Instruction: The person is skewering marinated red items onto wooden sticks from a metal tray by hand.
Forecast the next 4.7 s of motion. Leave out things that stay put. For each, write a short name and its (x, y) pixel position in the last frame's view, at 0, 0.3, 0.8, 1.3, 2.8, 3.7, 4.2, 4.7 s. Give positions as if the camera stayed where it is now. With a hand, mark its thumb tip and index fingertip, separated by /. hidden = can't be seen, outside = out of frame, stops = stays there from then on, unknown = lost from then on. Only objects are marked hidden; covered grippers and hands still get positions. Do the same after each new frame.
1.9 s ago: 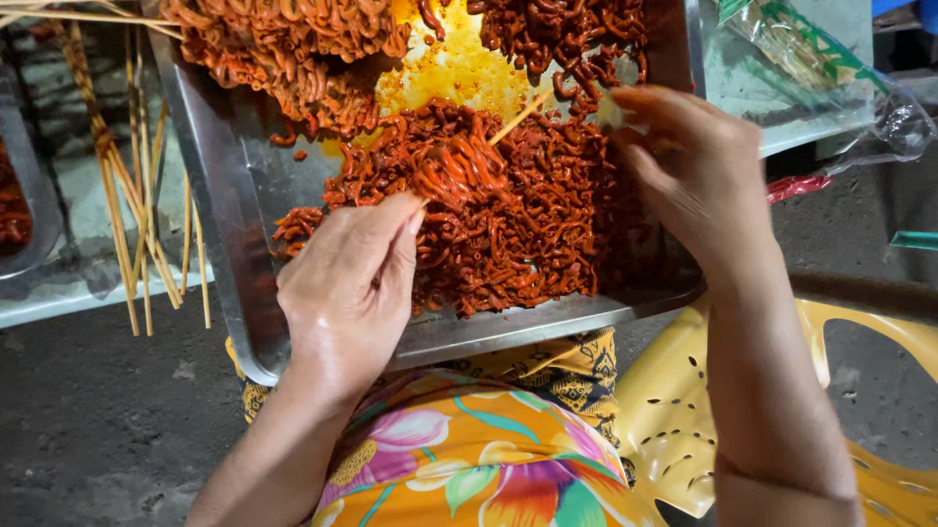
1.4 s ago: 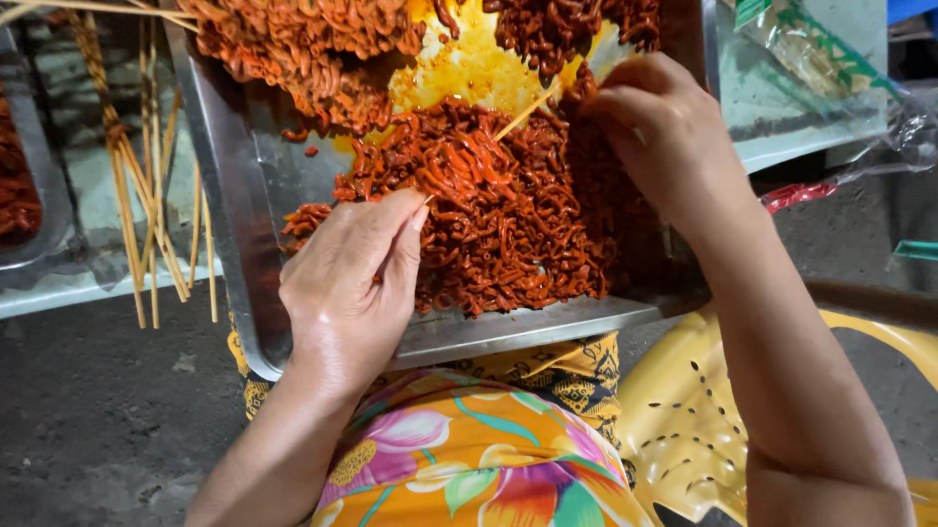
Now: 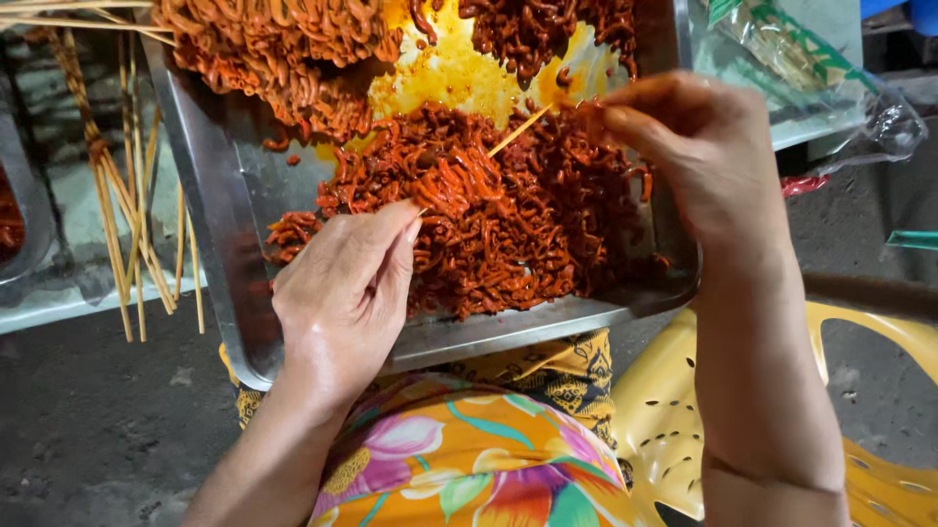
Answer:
wooden skewer threaded with red intestines: (460, 180) (466, 181) (495, 210) (502, 215) (492, 210) (495, 211) (505, 212) (505, 208)
red marinated intestine strip: (598, 129) (619, 166) (629, 155) (598, 163) (587, 161) (590, 155) (595, 141) (600, 155)
left hand: (411, 219)/(406, 206) (418, 222)/(413, 207) (445, 245)/(443, 223) (448, 250)/(449, 228) (441, 248)/(438, 225) (439, 256)/(444, 227) (454, 261)/(456, 234) (451, 252)/(453, 228)
right hand: (613, 115)/(608, 102) (641, 148)/(627, 125) (659, 162)/(663, 141) (632, 148)/(625, 126) (614, 166)/(631, 149) (600, 170)/(619, 145) (593, 171)/(613, 150) (619, 185)/(641, 144)

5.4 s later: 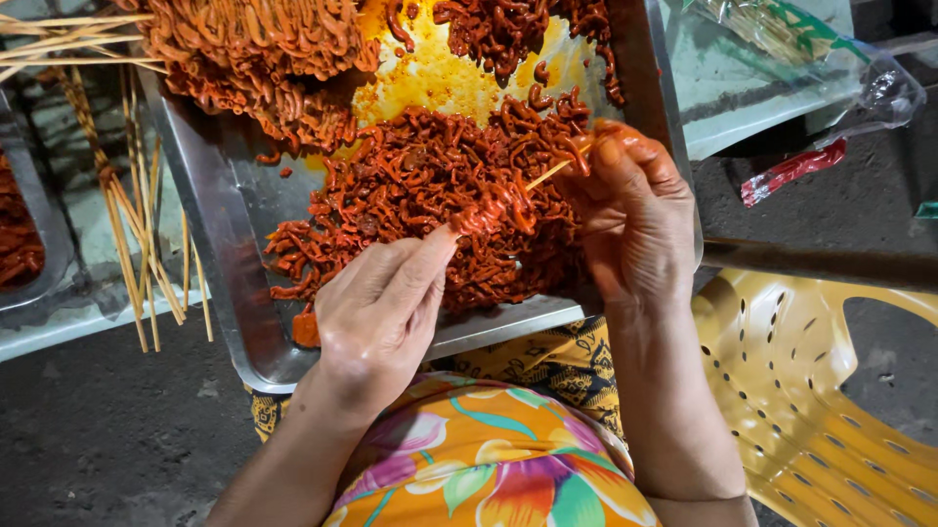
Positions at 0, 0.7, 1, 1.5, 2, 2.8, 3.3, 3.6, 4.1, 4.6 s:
wooden skewer threaded with red intestines: (495, 206) (489, 208) (489, 212) (490, 203) (437, 174) (449, 179) (445, 175) (447, 177) (442, 176) (440, 175)
left hand: (439, 261)/(449, 230) (437, 260)/(446, 229) (434, 265)/(447, 230) (429, 257)/(437, 231) (388, 226)/(376, 211) (399, 227)/(388, 214) (396, 224)/(384, 211) (397, 224)/(386, 211) (393, 230)/(381, 215) (390, 224)/(378, 211)
right hand: (616, 153)/(622, 141) (589, 169)/(602, 139) (582, 179)/(588, 149) (594, 190)/(596, 152) (604, 159)/(606, 143) (615, 163)/(617, 149) (607, 182)/(603, 154) (598, 140)/(603, 124) (590, 133)/(589, 115) (523, 115)/(518, 92)

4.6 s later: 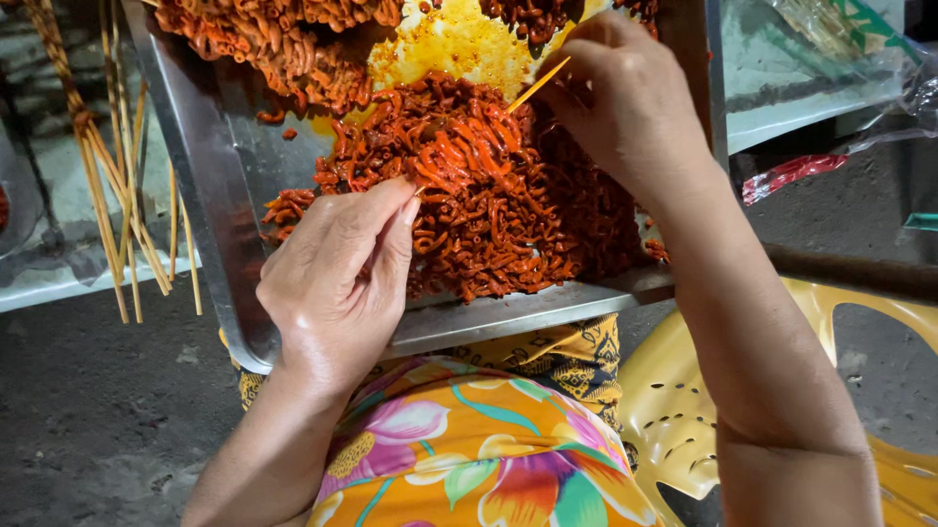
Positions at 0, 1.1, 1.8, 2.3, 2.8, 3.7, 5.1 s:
wooden skewer threaded with red intestines: (469, 148) (515, 192) (516, 187) (516, 190) (479, 143) (483, 152) (514, 193)
red marinated intestine strip: hidden (610, 139) (602, 145) (564, 138) hidden hidden hidden
left hand: (410, 198)/(400, 183) (452, 237)/(456, 210) (450, 242)/(458, 210) (450, 242)/(460, 212) (416, 202)/(410, 186) (418, 205)/(411, 190) (445, 249)/(456, 216)
right hand: (552, 91)/(549, 65) (646, 126)/(635, 106) (635, 139)/(623, 114) (584, 161)/(584, 121) (643, 111)/(647, 82) (628, 152)/(631, 136) (650, 143)/(647, 128)

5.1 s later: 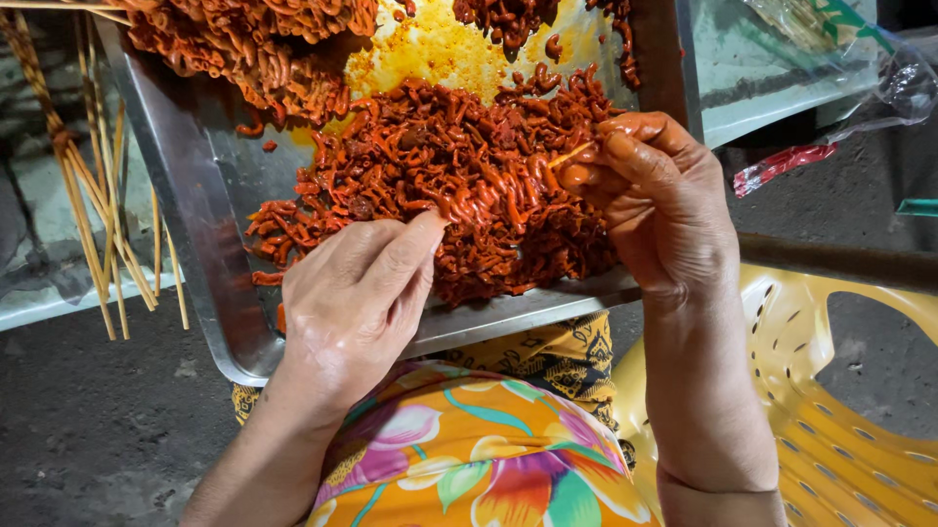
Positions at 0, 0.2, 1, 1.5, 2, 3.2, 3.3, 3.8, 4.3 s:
wooden skewer threaded with red intestines: (495, 193) (497, 193) (495, 192) (476, 154) (466, 137) (509, 182) (502, 182) stops
red marinated intestine strip: (589, 155) (586, 148) (565, 151) hidden hidden hidden hidden hidden hidden
left hand: (430, 251)/(438, 218) (430, 250)/(436, 217) (427, 255)/(437, 215) (410, 217)/(408, 198) (401, 202)/(393, 189) (439, 235)/(442, 213) (433, 230)/(436, 210) (433, 228)/(436, 207) (421, 233)/(429, 209)
right hand: (629, 141)/(626, 126) (628, 138)/(621, 123) (615, 144)/(613, 132) (630, 119)/(638, 75) (544, 107)/(549, 89) (630, 133)/(622, 126) (631, 132)/(619, 126) (622, 127)/(618, 108) (623, 126)/(620, 112)

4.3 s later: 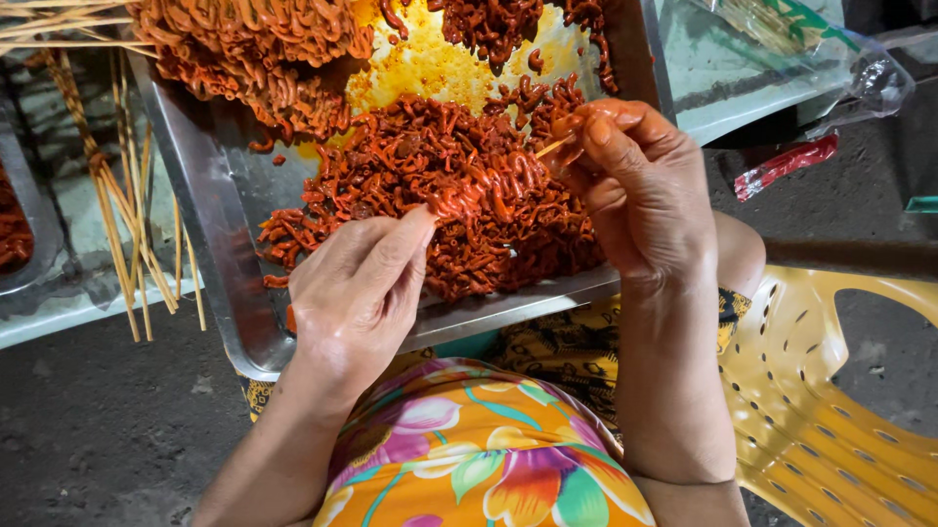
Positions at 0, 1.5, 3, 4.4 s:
wooden skewer threaded with red intestines: (488, 183) (451, 149) (502, 204) (449, 154)
red marinated intestine strip: hidden (559, 110) (581, 171) hidden
left hand: (420, 234)/(424, 209) (391, 211)/(377, 197) (436, 250)/(442, 225) (384, 214)/(373, 205)
right hand: (603, 127)/(600, 114) (573, 105)/(581, 89) (609, 155)/(592, 153) (626, 153)/(606, 136)

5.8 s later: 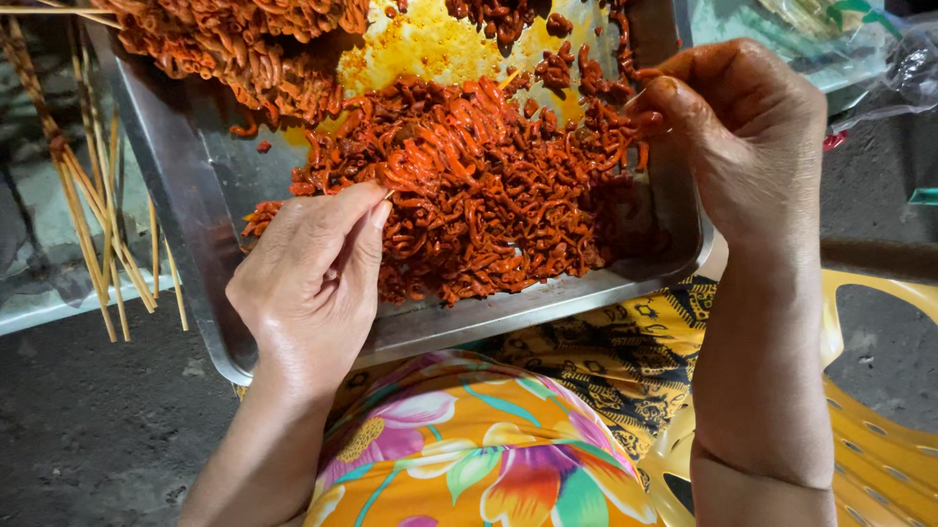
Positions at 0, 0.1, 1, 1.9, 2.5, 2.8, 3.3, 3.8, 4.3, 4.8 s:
wooden skewer threaded with red intestines: (447, 141) (447, 140) (453, 176) (386, 225) (386, 225) (386, 225) (383, 234) (522, 156) (526, 180) (525, 191)
red marinated intestine strip: hidden hidden hidden hidden hidden hidden hidden hidden (648, 155) (602, 158)
left hand: (382, 202)/(370, 189) (382, 202)/(370, 192) (395, 227)/(390, 214) (358, 348)/(349, 339) (407, 378)/(402, 352) (379, 364)/(374, 334) (328, 287)/(321, 271) (425, 213)/(427, 195) (452, 225)/(451, 208) (452, 234)/(451, 216)
right hand: (654, 87)/(655, 79) (651, 89)/(653, 72) (670, 125)/(680, 90) (651, 144)/(653, 135) (631, 143)/(636, 142) (637, 138)/(641, 147) (684, 146)/(680, 125) (643, 172)/(649, 167) (671, 155)/(682, 144) (638, 151)/(636, 133)

